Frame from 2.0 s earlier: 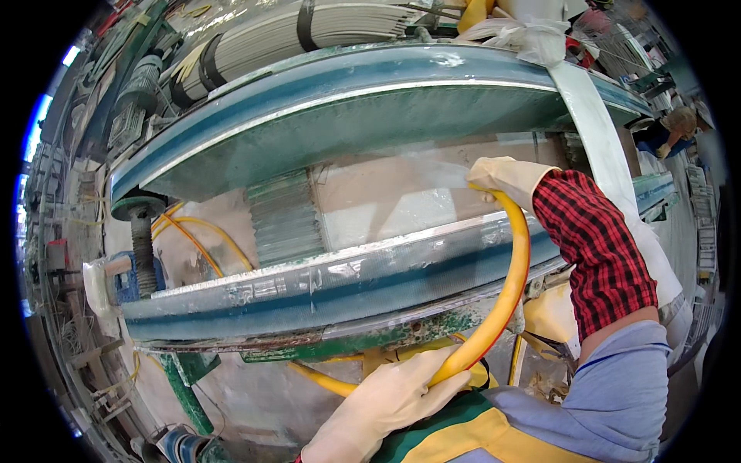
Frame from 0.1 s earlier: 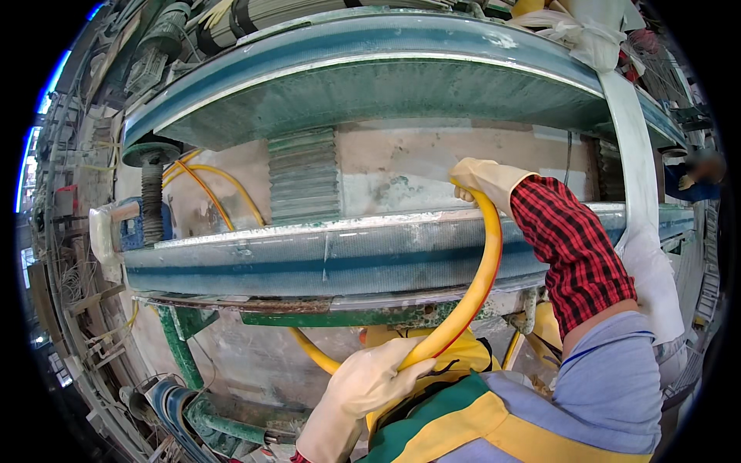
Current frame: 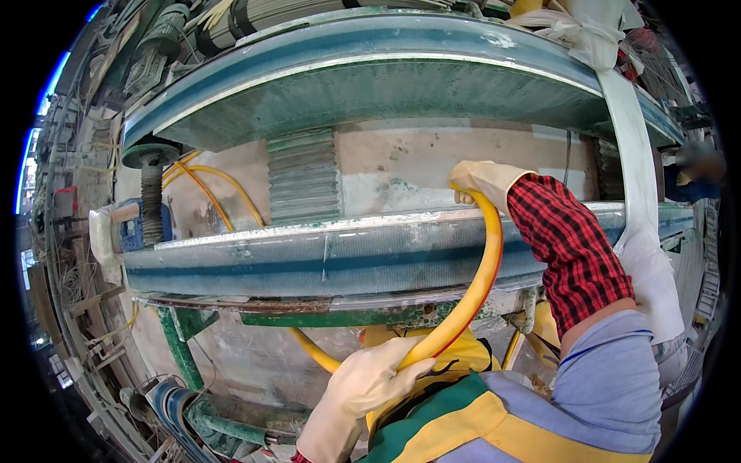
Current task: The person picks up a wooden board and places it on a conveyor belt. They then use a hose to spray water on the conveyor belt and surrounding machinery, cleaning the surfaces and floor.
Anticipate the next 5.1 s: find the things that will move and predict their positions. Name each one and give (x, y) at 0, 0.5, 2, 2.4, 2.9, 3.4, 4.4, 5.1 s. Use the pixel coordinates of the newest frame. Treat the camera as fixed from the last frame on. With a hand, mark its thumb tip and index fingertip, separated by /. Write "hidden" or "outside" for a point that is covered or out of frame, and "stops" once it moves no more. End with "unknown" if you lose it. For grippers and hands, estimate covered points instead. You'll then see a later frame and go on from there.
yellow hose with red stripe: (483, 281) (465, 276) (444, 277) (430, 274) (328, 236) (289, 193) (351, 207) (329, 223)
left hand: (429, 364)/(424, 343) (417, 361)/(405, 340) (405, 363)/(393, 341) (397, 359)/(387, 338) (264, 332)/(266, 322) (184, 280)/(199, 271) (273, 307)/(275, 291) (255, 343)/(255, 320)
right hand: (458, 179)/(459, 190) (437, 171)/(440, 184) (416, 167)/(415, 186) (401, 163)/(403, 179) (397, 163)/(382, 166) (396, 176)/(384, 166) (442, 170)/(438, 164) (423, 171)/(410, 166)

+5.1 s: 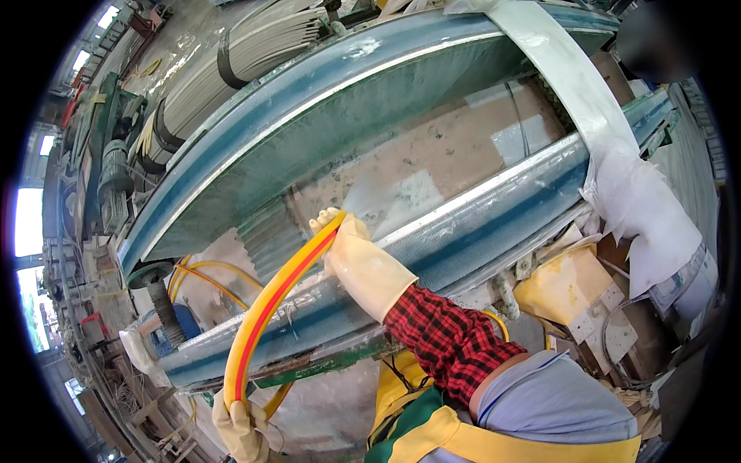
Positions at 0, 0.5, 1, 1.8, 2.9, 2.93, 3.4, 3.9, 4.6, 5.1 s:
yellow hose with red stripe: (269, 299) (257, 306) (239, 280) (238, 284) (280, 265) (280, 265) (305, 256) (334, 249) (357, 243) (380, 239)
left hand: (234, 399)/(241, 383) (224, 405)/(231, 389) (186, 360)/(200, 348) (190, 357)/(190, 346) (218, 340)/(227, 331) (219, 340)/(228, 331) (240, 336)/(246, 329) (275, 341)/(276, 330) (296, 342)/(298, 330) (328, 339)/(327, 327)
right hand: (349, 210)/(333, 213) (334, 218)/(323, 221) (339, 233)/(324, 228) (322, 233)/(311, 228) (377, 198)/(369, 194) (378, 197)/(370, 193) (399, 187)/(392, 182) (422, 175)/(414, 173) (464, 169)/(446, 160) (483, 159)/(470, 150)

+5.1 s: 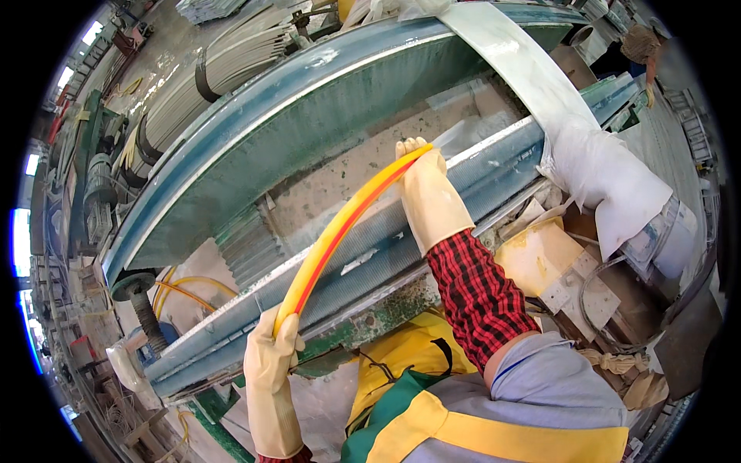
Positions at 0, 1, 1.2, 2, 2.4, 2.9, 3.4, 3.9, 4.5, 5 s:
yellow hose with red stripe: (340, 223) (368, 232) (366, 236) (366, 226) (369, 227) (342, 215) (349, 212) (359, 217) (359, 219) (304, 242)
left hand: (293, 318)/(293, 310) (329, 319)/(325, 313) (328, 323)/(324, 314) (327, 310)/(324, 303) (330, 312)/(325, 304) (299, 303)/(302, 300) (302, 295)/(306, 294) (312, 299)/(312, 298) (313, 304)/(314, 300) (250, 336)/(257, 328)
right hand: (438, 148)/(425, 140) (454, 139)/(439, 133) (449, 139)/(436, 134) (458, 135)/(444, 131) (459, 135)/(444, 131) (448, 138)/(436, 133) (446, 136)/(432, 130) (446, 134)/(433, 128) (445, 134)/(432, 130) (399, 156)/(390, 154)

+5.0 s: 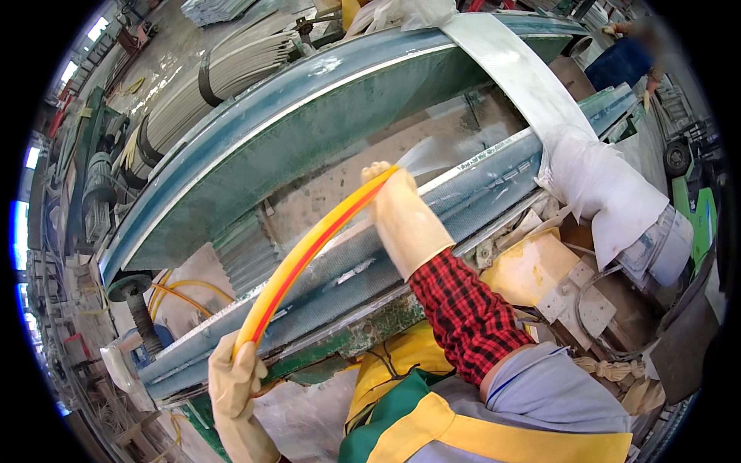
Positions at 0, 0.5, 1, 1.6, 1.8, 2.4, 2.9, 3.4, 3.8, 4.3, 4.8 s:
yellow hose with red stripe: (302, 251) (292, 257) (327, 239) (281, 270) (270, 283) (275, 286) (307, 260) (258, 253) (225, 257) (259, 246) (284, 238)
left hand: (249, 344)/(255, 335) (238, 346)/(244, 338) (272, 332)/(279, 330) (227, 366)/(238, 357) (226, 379)/(233, 371) (233, 387)/(243, 381) (260, 360)/(265, 351) (200, 353)/(211, 347) (158, 339)/(170, 336) (179, 310)/(196, 312) (206, 304)/(217, 304)
right hand: (396, 168)/(387, 165) (384, 176)/(375, 174) (415, 160)/(400, 157) (362, 183)/(352, 183) (345, 191)/(334, 192) (341, 190)/(331, 194) (387, 168)/(375, 171) (343, 181)/(333, 181) (311, 213)/(292, 210) (348, 202)/(335, 195) (381, 187)/(369, 179)

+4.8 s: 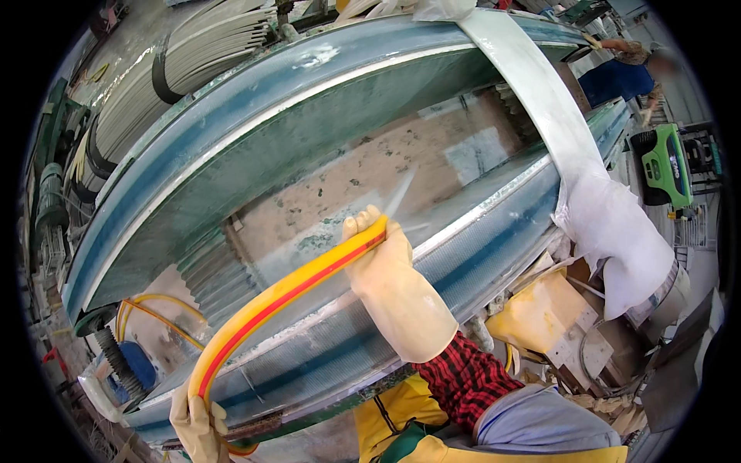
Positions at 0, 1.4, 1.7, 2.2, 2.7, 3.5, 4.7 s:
yellow hose with red stripe: (271, 300) outside outside outside outside outside (482, 458)
left hand: (191, 390)/(201, 379) outside outside outside outside outside outside
right hand: (385, 221)/(372, 212) (236, 350)/(221, 376) outside outside outside (346, 448)/(352, 453) (473, 412)/(470, 415)

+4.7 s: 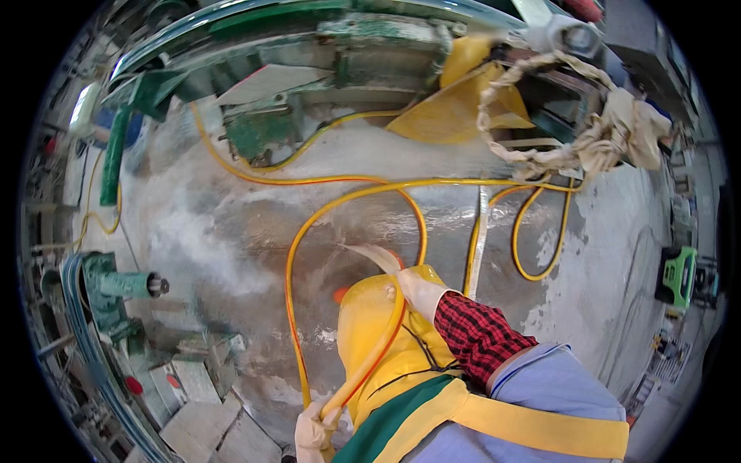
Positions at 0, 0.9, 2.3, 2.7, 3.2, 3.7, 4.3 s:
yellow hose with red stripe: (381, 345) (434, 281) (450, 288) (458, 271) (461, 275) (451, 283) (415, 310)
left hand: (340, 410)/(335, 403) (409, 332)/(393, 323) (422, 344)/(411, 337) (427, 324)/(408, 320) (426, 323)/(411, 320) (423, 332)/(408, 330) (379, 374)/(370, 368)
right hand: (400, 269)/(394, 274) (445, 212)/(437, 218) (484, 218)/(474, 221) (497, 206)/(486, 209) (508, 213)/(499, 213) (485, 207)/(476, 209) (445, 216)/(437, 221)

